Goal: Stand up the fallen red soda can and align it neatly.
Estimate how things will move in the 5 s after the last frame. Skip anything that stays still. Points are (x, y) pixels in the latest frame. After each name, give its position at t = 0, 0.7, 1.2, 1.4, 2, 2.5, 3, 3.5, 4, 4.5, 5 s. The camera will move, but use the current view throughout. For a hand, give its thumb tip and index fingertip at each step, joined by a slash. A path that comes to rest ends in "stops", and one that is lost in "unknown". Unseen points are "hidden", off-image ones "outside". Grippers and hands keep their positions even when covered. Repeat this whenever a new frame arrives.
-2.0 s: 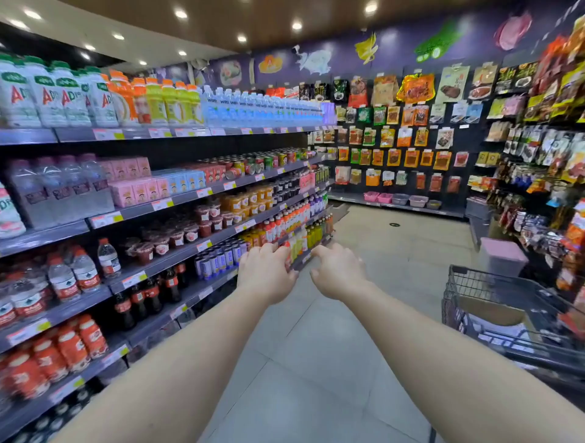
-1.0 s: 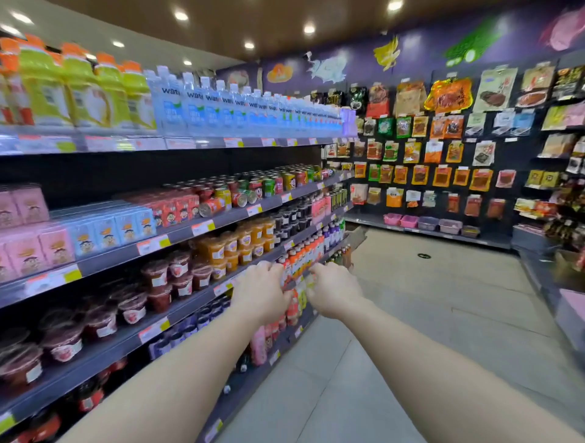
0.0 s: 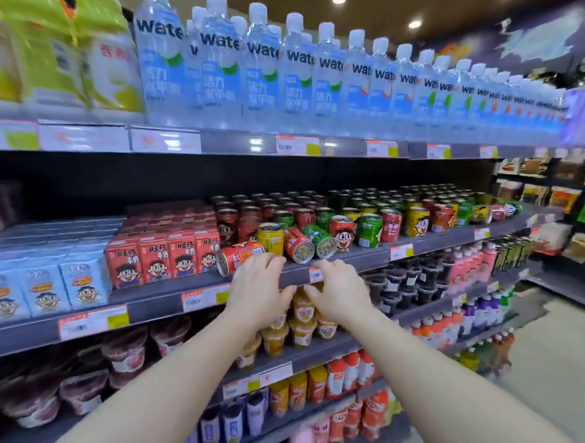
left hand: (295, 283)/(284, 257) (251, 266)/(217, 257) (250, 254)/(229, 266) (251, 252)/(216, 251) (263, 252)/(239, 249) (301, 249)/(284, 244) (300, 251)/(286, 242) (308, 249)/(294, 226) (311, 250)/(290, 225) (366, 249)/(349, 234) (398, 241)/(387, 228)
right hand: (305, 283)/(315, 264) (300, 255)/(300, 238) (294, 244)/(296, 231) (288, 248)/(297, 228) (291, 248)/(312, 233) (293, 218)/(308, 232) (324, 231)/(332, 228) (319, 240)/(334, 229) (346, 232)/(354, 226) (373, 238)/(378, 224) (408, 227)/(414, 219)

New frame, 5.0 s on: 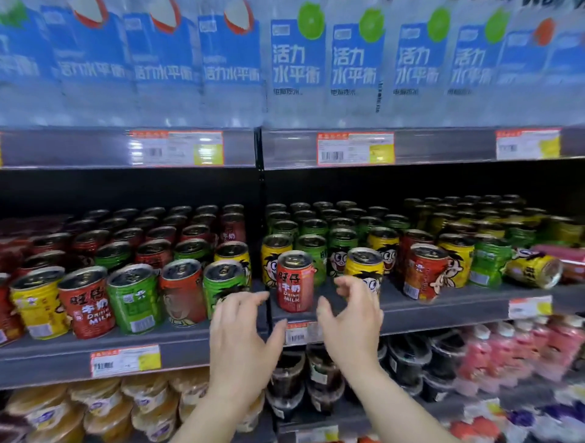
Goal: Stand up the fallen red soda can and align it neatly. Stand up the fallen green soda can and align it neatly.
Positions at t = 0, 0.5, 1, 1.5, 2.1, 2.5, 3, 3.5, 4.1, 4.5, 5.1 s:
red drink can: (565, 261) (565, 261) (565, 261) (565, 261) (566, 258) (549, 250) stops
green drink can: hidden outside outside outside outside outside outside outside (575, 259) (571, 262) outside
yellow drink can: hidden hidden outside outside outside outside outside outside (562, 252) (553, 254) (539, 243)
left hand: (283, 322)/(267, 294) (375, 313)/(363, 282) (488, 299)/(470, 269) (531, 288)/(501, 263) (551, 281)/(525, 253) (563, 278)/(544, 255) outside outside outside/(576, 251) outside/(577, 256) outside
right hand: (321, 294)/(334, 280) (402, 298)/(423, 275) (511, 281)/(535, 261) (534, 260)/(554, 257) (565, 262)/outside outside outside outside outside outside outside

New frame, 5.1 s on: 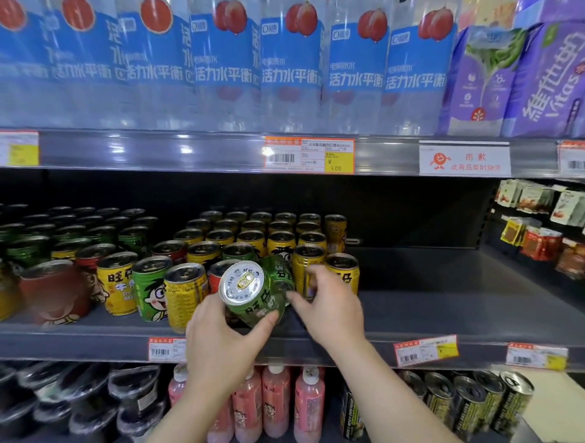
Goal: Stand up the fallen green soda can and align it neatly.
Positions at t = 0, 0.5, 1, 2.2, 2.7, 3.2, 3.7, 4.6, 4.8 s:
green drink can: (250, 292) (223, 312) (242, 309) (10, 359) outside outside outside outside outside
green drink can: (278, 274) (284, 279) (282, 278) (83, 331) outside outside outside outside outside
left hand: (276, 315)/(249, 297) (241, 337)/(219, 316) (255, 332)/(233, 295) (3, 390)/outside outside outside outside outside outside
right hand: (287, 287)/(307, 262) (267, 286)/(296, 271) (268, 293)/(296, 271) (29, 360)/(74, 304) outside outside outside outside/(7, 231) (20, 257)/(70, 230)

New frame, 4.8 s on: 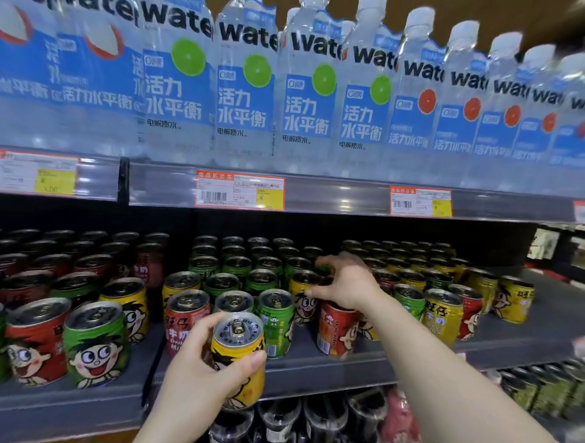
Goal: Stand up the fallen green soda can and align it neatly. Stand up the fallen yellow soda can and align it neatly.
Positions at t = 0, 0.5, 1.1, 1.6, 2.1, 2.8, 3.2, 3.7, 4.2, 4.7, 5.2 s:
red drink can: (467, 311) (467, 311) (467, 311) (467, 311) (467, 311) (469, 308) (466, 308) (439, 343) (360, 350) (341, 339) (233, 381)
yellow drink can: (239, 359) (258, 358) (474, 352) (493, 346) (515, 306) (491, 307) stops
yellow drink can: (305, 295) (305, 276) (539, 314) (469, 299) (470, 295) (470, 295) (470, 295) (470, 295) (470, 295) (470, 295) hidden
green drink can: (409, 302) (409, 302) (409, 302) (409, 302) (409, 302) (409, 302) (409, 302) (409, 302) (408, 308) (431, 306) (318, 348)
left hand: (266, 361)/(242, 318) (292, 363)/(264, 323) (534, 361)/(494, 324) (557, 342)/(510, 318) (551, 309)/(504, 283) (456, 321)/(425, 305) (465, 332)/(433, 303) (471, 362)/(448, 331) (400, 378)/(359, 336) (378, 365)/(346, 332) (282, 399)/(244, 372)
right hand: (303, 290)/(317, 262) (300, 281)/(315, 252) (547, 312)/(558, 293) (490, 294)/(487, 283) (542, 322)/(548, 304) (481, 321)/(477, 296) (468, 314)/(471, 301) (471, 359)/(444, 324) (401, 316)/(426, 299) (416, 311)/(440, 294) (308, 377)/(314, 324)

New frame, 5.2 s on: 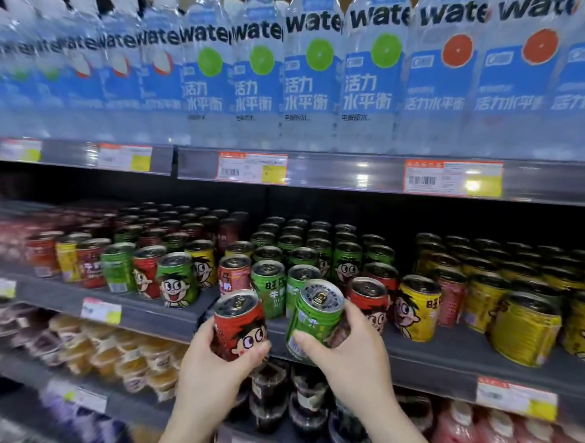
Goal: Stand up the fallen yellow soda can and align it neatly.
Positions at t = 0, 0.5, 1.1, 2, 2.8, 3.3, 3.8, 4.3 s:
red drink can: (240, 326) (181, 299) (182, 297) (1, 265) outside outside outside outside
green drink can: (315, 320) (300, 290) stops
red drink can: (368, 303) (368, 303) (352, 296) (26, 268) (25, 249) outside outside outside
yellow drink can: (71, 257) (71, 257) (71, 257) (71, 257) (71, 257) (71, 257) (71, 257) (108, 247)
left hand: (273, 352)/(247, 320) (202, 331)/(195, 294) (202, 324)/(195, 290) (10, 282)/(15, 261) (0, 289)/(4, 263) outside outside outside
right hand: (292, 338)/(321, 298) (277, 293)/(317, 281) (309, 294)/(367, 300) (13, 280)/(72, 259) (34, 259)/(83, 238) (16, 260)/(55, 235) (45, 260)/(67, 243) (81, 248)/(117, 224)

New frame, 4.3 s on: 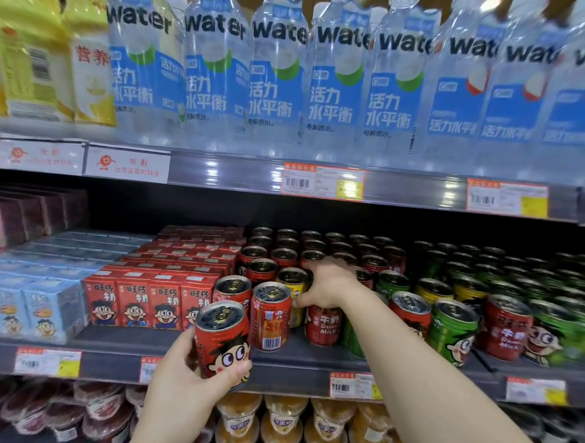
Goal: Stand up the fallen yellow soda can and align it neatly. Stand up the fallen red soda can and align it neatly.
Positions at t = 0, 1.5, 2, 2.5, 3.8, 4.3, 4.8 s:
green drink can: (353, 336) (353, 336) (365, 322) outside outside outside hidden
red drink can: (222, 341) (290, 307) stops
yellow drink can: (292, 294) (359, 371) (327, 366) (453, 382) outside outside hidden
left hand: (254, 367)/(229, 326) (395, 432)/(361, 350) (373, 404)/(334, 349) (499, 434)/(456, 356) outside outside outside
right hand: (290, 302)/(302, 264) (354, 396)/(358, 332) (350, 319)/(372, 291) (578, 373)/outside outside outside outside

